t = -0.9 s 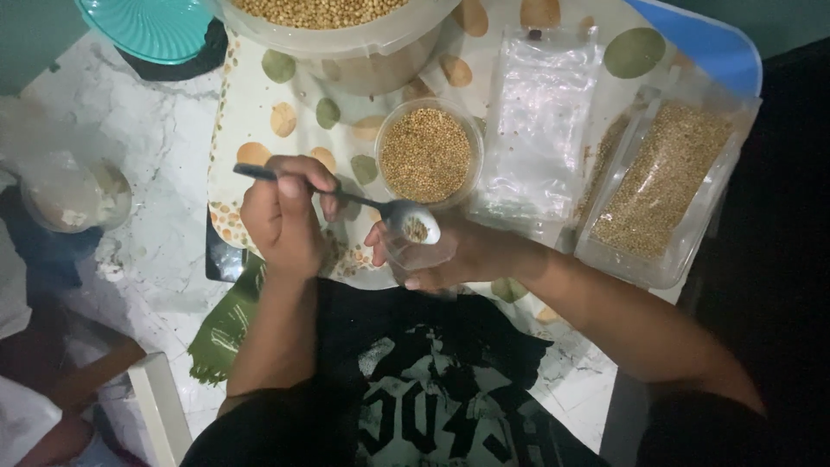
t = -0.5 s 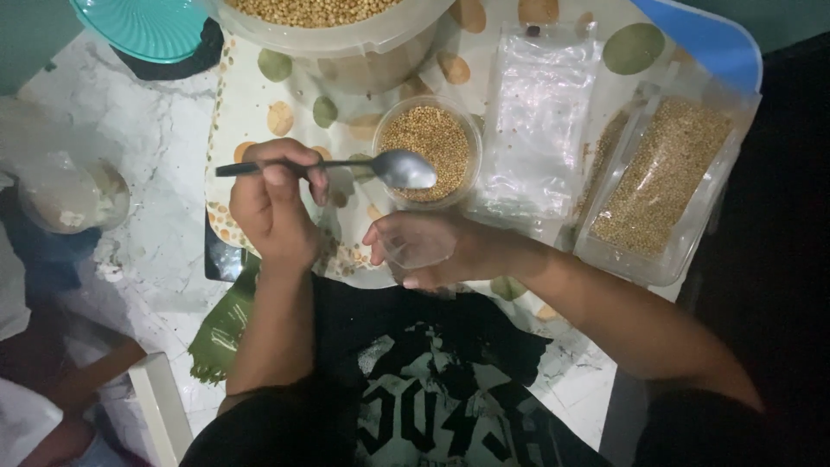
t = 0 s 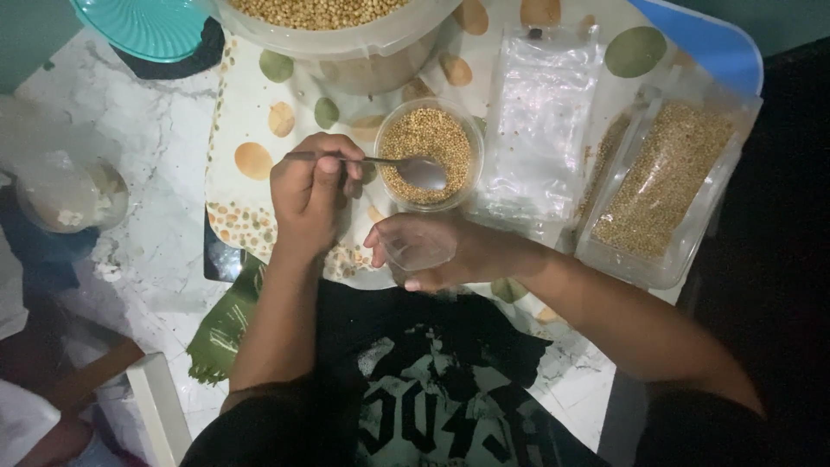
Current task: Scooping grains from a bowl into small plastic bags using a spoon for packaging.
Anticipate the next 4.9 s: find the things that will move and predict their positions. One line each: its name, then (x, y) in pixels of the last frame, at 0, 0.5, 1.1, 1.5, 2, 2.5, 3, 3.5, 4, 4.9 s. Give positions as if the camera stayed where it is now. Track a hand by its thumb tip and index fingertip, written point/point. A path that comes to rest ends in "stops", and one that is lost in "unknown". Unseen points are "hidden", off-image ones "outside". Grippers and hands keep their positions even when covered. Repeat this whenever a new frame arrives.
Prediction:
metal spoon: (368, 161) (367, 161) (334, 178) (351, 239) (329, 353) (424, 415) (461, 353) (478, 298) (425, 300) (273, 259)
small clear plastic bag: (420, 250) (422, 249) (426, 271) (434, 304) (424, 329) (477, 388) (504, 355) (516, 310) (491, 305) (364, 273)
left hand: (330, 153)/(361, 158) (327, 142)/(361, 154) (272, 153)/(317, 160) (290, 222)/(336, 222) (233, 416)/(304, 344) (420, 454)/(424, 429) (481, 368)/(473, 369) (476, 321)/(491, 309) (394, 362)/(416, 344) (244, 273)/(276, 242)
right hand: (408, 288)/(370, 239) (407, 286)/(365, 237) (406, 310)/(370, 239) (413, 339)/(387, 273) (404, 374)/(369, 278) (430, 427)/(421, 326) (458, 400)/(451, 298) (482, 353)/(520, 256) (551, 445)/(555, 290) outside

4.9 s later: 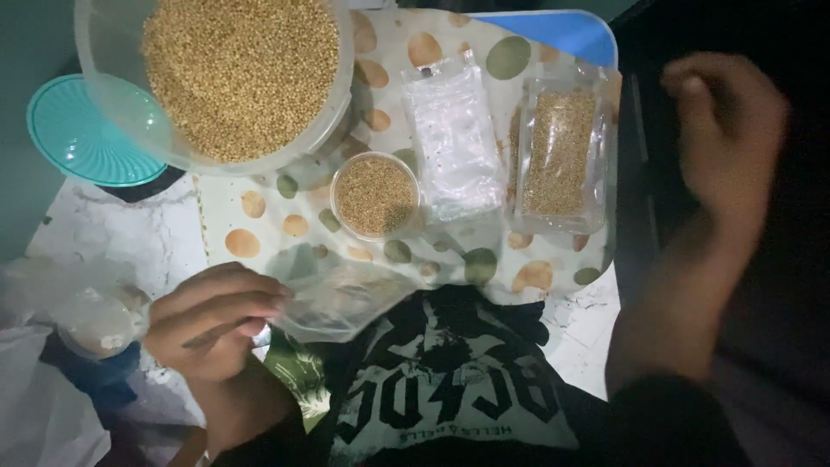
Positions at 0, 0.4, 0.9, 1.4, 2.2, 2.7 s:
metal spoon: (279, 311) (283, 280) (294, 269) (295, 265) (295, 267) (301, 274)
small clear plastic bag: (345, 298) (341, 274) (350, 264) (349, 262) (352, 263) (358, 273)
left hand: (263, 327)/(278, 299) (266, 293)/(280, 273) (281, 276)/(292, 260) (277, 273)/(289, 258) (282, 275)/(295, 259) (288, 284)/(300, 267)
right hand: (691, 94)/(672, 85) (586, 84)/(594, 65) (609, 36)/(612, 42) (610, 9)/(611, 1) (580, 59)/(569, 63) (464, 63)/(457, 33)

